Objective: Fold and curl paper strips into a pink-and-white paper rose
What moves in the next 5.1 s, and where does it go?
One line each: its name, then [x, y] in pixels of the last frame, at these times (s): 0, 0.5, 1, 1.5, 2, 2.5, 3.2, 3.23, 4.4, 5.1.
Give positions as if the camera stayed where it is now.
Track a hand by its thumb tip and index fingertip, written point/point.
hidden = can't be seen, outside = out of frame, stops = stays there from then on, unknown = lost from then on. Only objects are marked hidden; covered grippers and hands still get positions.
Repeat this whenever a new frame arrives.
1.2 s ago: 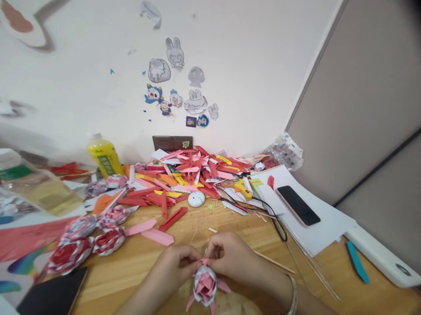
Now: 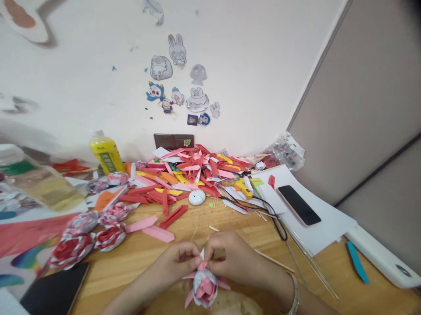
pink-and-white paper rose: [205, 287] [207, 274] [205, 270] [208, 273] [203, 268] [207, 256] [204, 250] [204, 250] [203, 259] [200, 281]
left hand: [205, 260]/[199, 265] [207, 249]/[196, 260] [206, 246]/[197, 258] [206, 247]/[199, 260] [202, 243]/[196, 256] [198, 237]/[196, 251] [201, 245]/[204, 235] [201, 246]/[204, 236] [201, 248]/[200, 247] [205, 254]/[197, 262]
right hand: [206, 266]/[203, 270] [206, 255]/[198, 260] [211, 249]/[194, 260] [211, 251]/[194, 264] [211, 250]/[193, 260] [212, 234]/[206, 228] [204, 241]/[201, 238] [204, 241]/[202, 238] [203, 247]/[206, 247] [197, 259]/[206, 254]

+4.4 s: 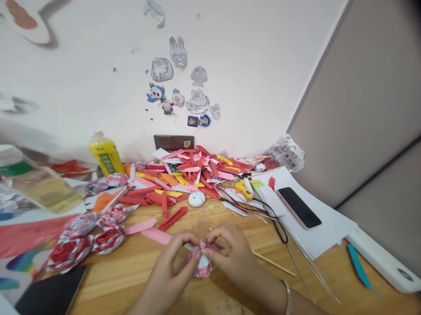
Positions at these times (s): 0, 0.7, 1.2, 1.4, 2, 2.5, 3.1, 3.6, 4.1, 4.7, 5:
pink-and-white paper rose: [203, 262] [200, 286] [201, 281] [202, 284] [201, 280] [201, 283] [200, 287] [197, 284] [195, 276] stops
left hand: [201, 251]/[200, 250] [205, 257]/[197, 265] [203, 260]/[198, 262] [202, 261]/[198, 264] [200, 254]/[194, 267] [201, 261]/[195, 268] [202, 251]/[191, 259] [204, 246]/[194, 257] [197, 240]/[191, 252] stops
right hand: [203, 250]/[206, 250] [197, 262]/[206, 257] [202, 259]/[207, 260] [200, 264]/[206, 260] [199, 260]/[203, 262] [200, 263]/[203, 271] [198, 266]/[199, 277] [200, 268]/[191, 281] [204, 260]/[186, 273] [205, 264]/[188, 270] [204, 261]/[187, 268]

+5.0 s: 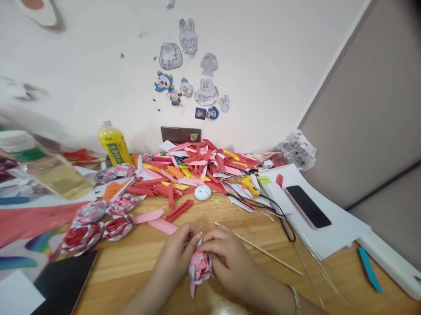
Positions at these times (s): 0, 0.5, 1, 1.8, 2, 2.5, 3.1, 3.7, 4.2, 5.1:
pink-and-white paper rose: [200, 266] [198, 268] [207, 251] [208, 261] [207, 261] [207, 256] [207, 256] [207, 255] [207, 258] [205, 267]
left hand: [201, 233]/[198, 244] [201, 233]/[198, 244] [197, 226]/[195, 237] [209, 240]/[206, 242] [208, 240]/[204, 244] [207, 242]/[206, 241] [206, 242]/[205, 240] [206, 242]/[205, 242] [208, 242]/[204, 243] [208, 245]/[199, 252]
right hand: [210, 254]/[193, 260] [204, 267]/[195, 264] [216, 229]/[213, 219] [207, 245]/[208, 235] [206, 245]/[207, 243] [209, 240]/[209, 241] [209, 240]/[212, 242] [209, 240]/[214, 243] [208, 243]/[212, 243] [206, 247]/[211, 247]

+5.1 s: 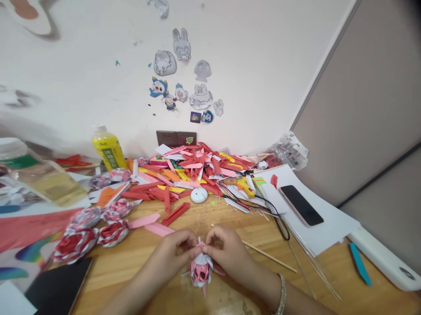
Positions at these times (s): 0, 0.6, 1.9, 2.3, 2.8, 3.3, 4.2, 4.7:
pink-and-white paper rose: [201, 270] [203, 272] [202, 275] [201, 269] [200, 270] [198, 268] [206, 261] [208, 249]
left hand: [204, 247]/[195, 255] [201, 250]/[197, 259] [206, 250]/[199, 253] [205, 240]/[194, 252] [207, 245]/[194, 251] [206, 244]/[193, 250] [205, 243]/[208, 239] [201, 248]/[209, 236]
right hand: [203, 249]/[208, 249] [202, 253]/[205, 256] [201, 255]/[197, 255] [199, 255]/[194, 262] [201, 261]/[193, 268] [198, 264]/[190, 266] [206, 243]/[204, 239] [207, 234]/[208, 238]

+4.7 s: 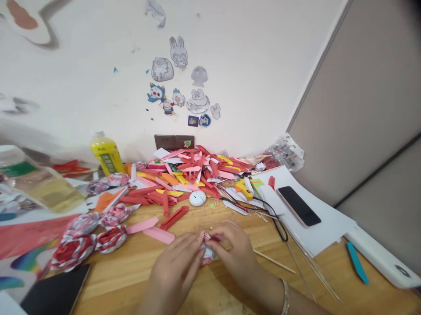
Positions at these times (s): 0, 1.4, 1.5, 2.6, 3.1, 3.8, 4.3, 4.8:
pink-and-white paper rose: [207, 253] [203, 282] [204, 281] [207, 284] [204, 274] [201, 275] stops
left hand: [200, 252]/[208, 240] [204, 261]/[199, 269] [203, 258]/[197, 269] [203, 264]/[200, 277] [208, 249]/[197, 262] [208, 244]/[197, 259] [209, 245]/[198, 260] [205, 243]/[195, 260]
right hand: [206, 238]/[207, 241] [200, 263]/[202, 263] [202, 261]/[202, 259] [208, 266]/[210, 270] [206, 252]/[201, 259] [207, 258]/[190, 266] [210, 263]/[194, 260] [210, 264]/[192, 270]

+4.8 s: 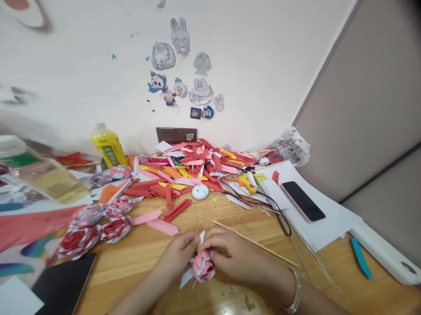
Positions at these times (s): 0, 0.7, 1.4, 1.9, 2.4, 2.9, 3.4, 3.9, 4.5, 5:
pink-and-white paper rose: [203, 266] [203, 251] [206, 245] [207, 246] [208, 254] [210, 274] [210, 277] [209, 249] stops
left hand: [208, 235]/[198, 251] [203, 227]/[195, 243] [190, 238]/[209, 227] [199, 240]/[207, 241] [206, 238]/[206, 251] [215, 256]/[206, 258] [213, 253]/[206, 263] [206, 257]/[212, 237] [207, 256]/[213, 242] [207, 258]/[212, 241]
right hand: [213, 255]/[196, 261] [210, 232]/[206, 231] [210, 232]/[206, 228] [210, 235]/[206, 233] [208, 237]/[210, 241] [209, 256]/[212, 253] [207, 259]/[208, 258] [210, 232]/[209, 234] [212, 237]/[212, 240] [213, 235]/[211, 238]

